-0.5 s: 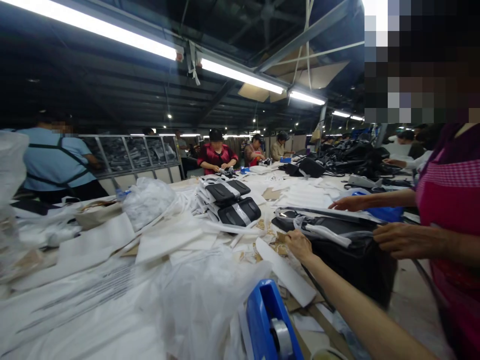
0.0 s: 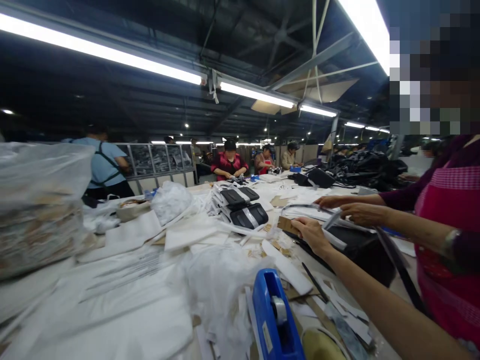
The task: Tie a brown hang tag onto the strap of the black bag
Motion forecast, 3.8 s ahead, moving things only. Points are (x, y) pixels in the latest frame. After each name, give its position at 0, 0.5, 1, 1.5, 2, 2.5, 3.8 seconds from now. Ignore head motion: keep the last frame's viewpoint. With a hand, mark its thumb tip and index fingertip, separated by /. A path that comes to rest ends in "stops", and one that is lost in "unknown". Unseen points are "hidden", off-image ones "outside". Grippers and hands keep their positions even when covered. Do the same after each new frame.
brown hang tag with string: (288, 226) (190, 328) outside outside outside outside hidden
right hand: (288, 220)/(290, 227) (200, 315)/(210, 323) outside outside outside outside outside

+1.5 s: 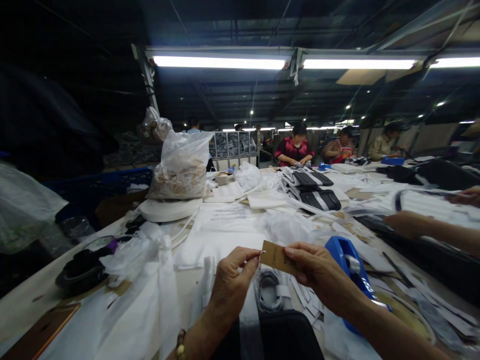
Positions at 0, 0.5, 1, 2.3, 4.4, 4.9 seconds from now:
brown hang tag with string: (276, 257) (277, 262) (279, 263) (288, 295) hidden hidden
left hand: (259, 258)/(264, 256) (266, 268)/(265, 260) (257, 253)/(258, 259) (284, 235)/(275, 251) (269, 284)/(272, 285) unknown
right hand: (286, 249)/(286, 262) (287, 254)/(284, 266) (288, 257)/(286, 270) (295, 293)/(292, 305) unknown

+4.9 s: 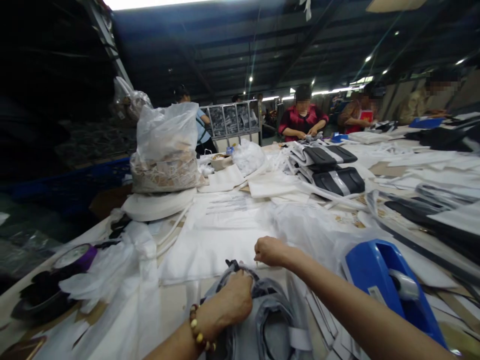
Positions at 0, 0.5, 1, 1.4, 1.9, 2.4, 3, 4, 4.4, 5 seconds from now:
brown hang tag with string: hidden hidden hidden hidden (264, 272) (258, 286) (259, 285) (266, 290) (256, 294) (255, 294)
black bag with wrapped straps: hidden hidden hidden (258, 316) (257, 347) stops
right hand: (252, 259)/(257, 259) (260, 273)/(257, 278) (270, 274)/(262, 276) (272, 256)/(265, 261) (258, 274)/(259, 282) (257, 282)/(259, 278) (259, 280)/(253, 260) (266, 291)/(268, 288) (253, 286)/(252, 280) (253, 284)/(253, 284)

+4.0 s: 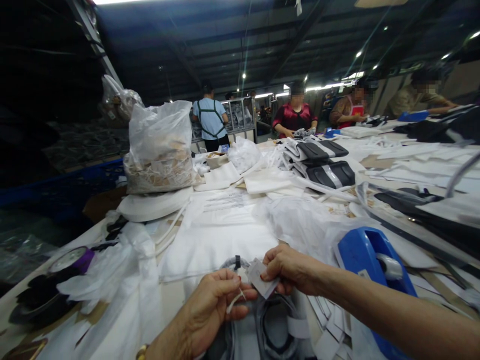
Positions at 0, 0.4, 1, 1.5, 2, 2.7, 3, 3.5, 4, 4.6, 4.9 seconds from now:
brown hang tag with string: (263, 278) (253, 283) (252, 282) (253, 273) (253, 290) (247, 254) (253, 258) (261, 239) (256, 247) (258, 253) (258, 254)
left hand: (249, 282)/(241, 285) (249, 292)/(249, 286) (244, 275)/(252, 274) (260, 279)/(257, 279) (252, 300)/(252, 295) (243, 245)/(246, 242) (243, 270)/(252, 250) (247, 266)/(250, 266) (239, 265)/(246, 265) (247, 268)/(257, 270) (251, 271)/(257, 270)
right hand: (263, 279)/(265, 276) (250, 276)/(249, 270) (250, 274)/(250, 273) (258, 281)/(250, 276) (262, 254)/(259, 256) (261, 262)/(256, 267) (259, 259)/(256, 254) (260, 256)/(258, 253) (261, 264)/(262, 259) (262, 265)/(263, 261) (263, 269)/(264, 263)

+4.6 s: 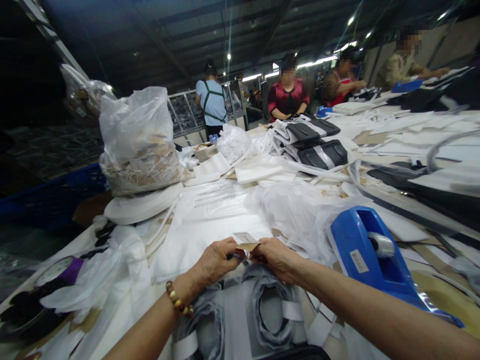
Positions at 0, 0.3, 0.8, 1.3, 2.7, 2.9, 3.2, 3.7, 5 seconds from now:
brown hang tag with string: (247, 245) (247, 246) (248, 247) (250, 248) hidden (259, 254) hidden hidden hidden
black bag with wrapped straps: (240, 322) (240, 322) (240, 322) (240, 322) (240, 322) (240, 322) (234, 320) (233, 319) (236, 272)
left hand: (237, 261)/(247, 262) (241, 263)/(247, 261) (239, 262)/(248, 262) (240, 265)/(244, 268) (238, 270)/(236, 271) (238, 264)/(241, 253) (226, 257)/(236, 254) (220, 263)/(220, 251) (315, 231)/(305, 236)

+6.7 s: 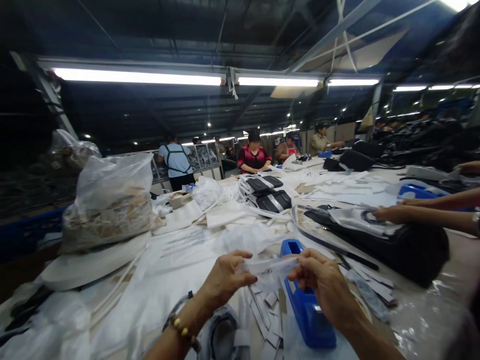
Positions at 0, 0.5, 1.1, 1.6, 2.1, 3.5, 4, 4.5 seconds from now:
black bag with wrapped straps: (214, 335) (214, 335) (214, 335) (214, 335) outside hidden (176, 320) (176, 320)
small clear printed plastic bag: (269, 271) (247, 285) (197, 343) (228, 327) outside (209, 333) stops
left hand: (256, 282)/(254, 277) (212, 279)/(213, 299) (150, 355)/outside outside (169, 331)/(178, 330) unknown
right hand: (296, 257)/(296, 264) (273, 278)/(279, 284) (207, 319)/(220, 335) (229, 300)/(239, 308) (210, 324)/(219, 338) unknown

